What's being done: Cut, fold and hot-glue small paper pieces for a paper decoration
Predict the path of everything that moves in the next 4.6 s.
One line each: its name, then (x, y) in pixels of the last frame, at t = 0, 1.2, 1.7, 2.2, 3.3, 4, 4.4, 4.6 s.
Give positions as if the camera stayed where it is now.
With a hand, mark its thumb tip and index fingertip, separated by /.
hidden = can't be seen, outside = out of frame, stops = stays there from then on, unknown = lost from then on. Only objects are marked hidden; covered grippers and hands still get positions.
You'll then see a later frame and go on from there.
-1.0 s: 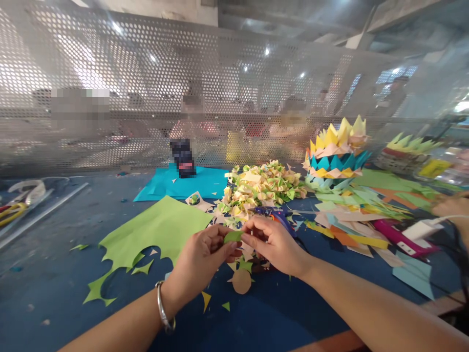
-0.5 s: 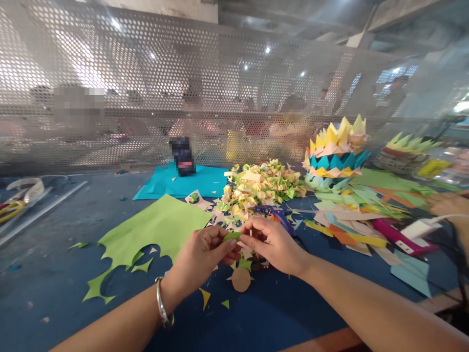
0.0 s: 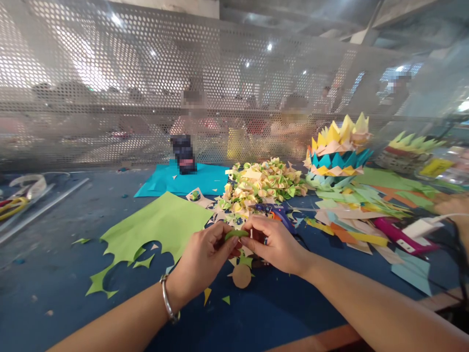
small green paper circle: (236, 234) (243, 243) (240, 249) (235, 234) (238, 245) stops
left hand: (240, 238)/(237, 245) (244, 247)/(245, 237) (239, 254)/(243, 252) (240, 237)/(225, 235) (242, 241)/(240, 245) (247, 249)/(242, 249) stops
right hand: (242, 241)/(247, 244) (249, 247)/(258, 250) (248, 254)/(255, 255) (247, 246)/(243, 248) (245, 245)/(248, 250) (244, 244)/(251, 247) (243, 245)/(250, 245) (242, 245)/(247, 244)

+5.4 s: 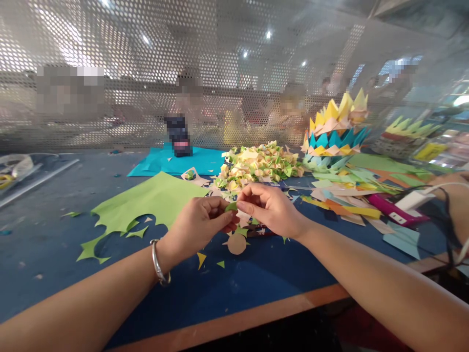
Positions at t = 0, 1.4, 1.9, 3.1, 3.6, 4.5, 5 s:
small green paper circle: (232, 207) (213, 244) stops
small beige paper circle: (237, 243) (236, 245) (234, 215) stops
left hand: (239, 214)/(234, 223) (217, 231)/(223, 232) (239, 215)/(236, 212) (237, 216)/(238, 212) (233, 214)/(234, 215) (231, 218)/(226, 222) (234, 214)/(228, 227)
right hand: (236, 206)/(241, 210) (239, 244)/(239, 238) (236, 215)/(241, 216) (236, 211)/(243, 211) (234, 211)/(242, 215) (236, 216)/(245, 219) (234, 215)/(242, 219)

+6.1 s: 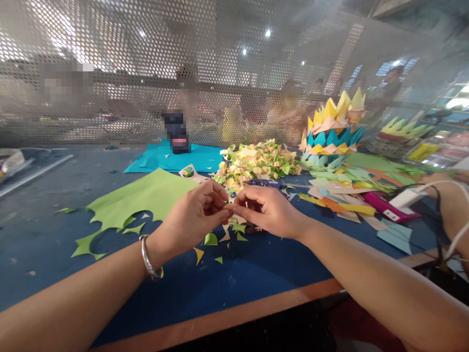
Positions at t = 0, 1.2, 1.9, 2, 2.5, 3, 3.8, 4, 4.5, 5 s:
small beige paper circle: (230, 206) (231, 205) (230, 206) (230, 206) (232, 206) (234, 205) (231, 214) (230, 217) (233, 214) (231, 209)
left hand: (235, 211)/(226, 204) (236, 212)/(227, 208) (235, 213)/(227, 214) (234, 212)/(226, 215) (229, 210)/(226, 214) (230, 207)/(226, 213) (225, 224)/(225, 219) (223, 226)/(224, 222) (233, 217)/(231, 222) (231, 213)/(225, 220)
right hand: (231, 210)/(238, 215) (233, 206)/(241, 214) (233, 210)/(238, 215) (232, 211)/(238, 216) (234, 212)/(241, 215) (237, 212)/(244, 214) (236, 220)/(243, 221) (237, 224)/(242, 222) (239, 222)/(247, 221) (244, 213)/(247, 215)

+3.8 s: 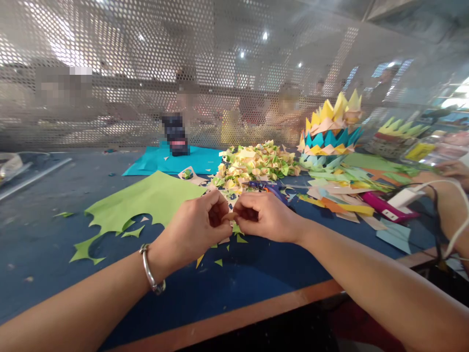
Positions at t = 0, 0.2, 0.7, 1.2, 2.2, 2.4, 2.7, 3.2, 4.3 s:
small beige paper circle: (230, 216) (230, 219) (233, 216) (231, 211) (230, 206) (233, 205) (234, 206) (234, 207) (228, 205)
left hand: (224, 227)/(225, 221) (223, 228)/(224, 224) (233, 219)/(230, 224) (231, 215)/(224, 222) (237, 206)/(233, 209) (237, 205)/(235, 205) (239, 207)/(236, 206) (237, 208)/(235, 207) (235, 200)/(232, 209)
right hand: (236, 222)/(242, 223) (236, 226)/(242, 224) (238, 224)/(246, 222) (244, 214)/(246, 217) (236, 215)/(235, 216) (236, 212)/(239, 214) (236, 210)/(240, 212) (235, 209)/(241, 210) (236, 214)/(237, 214)

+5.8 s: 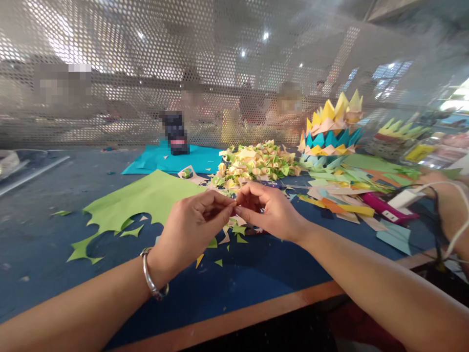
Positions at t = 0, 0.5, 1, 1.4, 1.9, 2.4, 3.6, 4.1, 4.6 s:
small green paper circle: (213, 243) (213, 243) (213, 243) (218, 226) (225, 209) (230, 208) stops
left hand: (236, 210)/(235, 211) (237, 213)/(232, 206) (231, 219)/(234, 209) (211, 240)/(219, 235) (229, 212)/(233, 203) (231, 204)/(229, 198) (226, 203)/(222, 201) (225, 201)/(217, 200) (227, 201)/(220, 191)
right hand: (232, 214)/(238, 210) (231, 215)/(238, 214) (233, 216)/(240, 221) (239, 208)/(248, 211) (238, 208)/(248, 213) (238, 208)/(244, 214) (236, 205)/(240, 208) (236, 205)/(241, 210) (237, 208)/(244, 210)

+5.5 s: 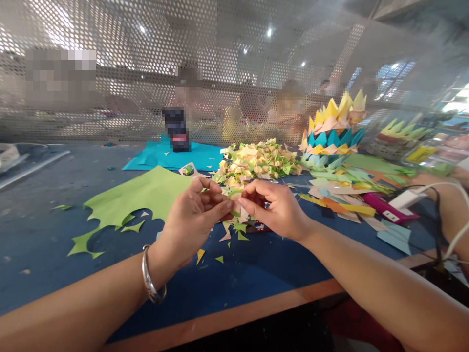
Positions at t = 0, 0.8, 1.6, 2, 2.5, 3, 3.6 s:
small beige paper circle: (235, 205) (235, 207) (215, 214) (214, 212) (214, 210) (217, 207) (227, 196)
blue hot glue gun: (274, 182) (274, 182) (274, 182) (275, 183) (297, 154) (293, 134) (277, 166)
left hand: (238, 201)/(219, 194) (237, 205)/(228, 199) (228, 194)/(227, 192) (224, 191)/(222, 190) (222, 190)/(221, 190) (227, 192)/(226, 191) (232, 195)/(231, 194)
right hand: (239, 203)/(245, 207) (240, 199)/(246, 205) (284, 188)/(290, 194) (275, 196)/(284, 195) (300, 173)/(299, 181) (300, 171)/(292, 179) (275, 200)/(285, 211)

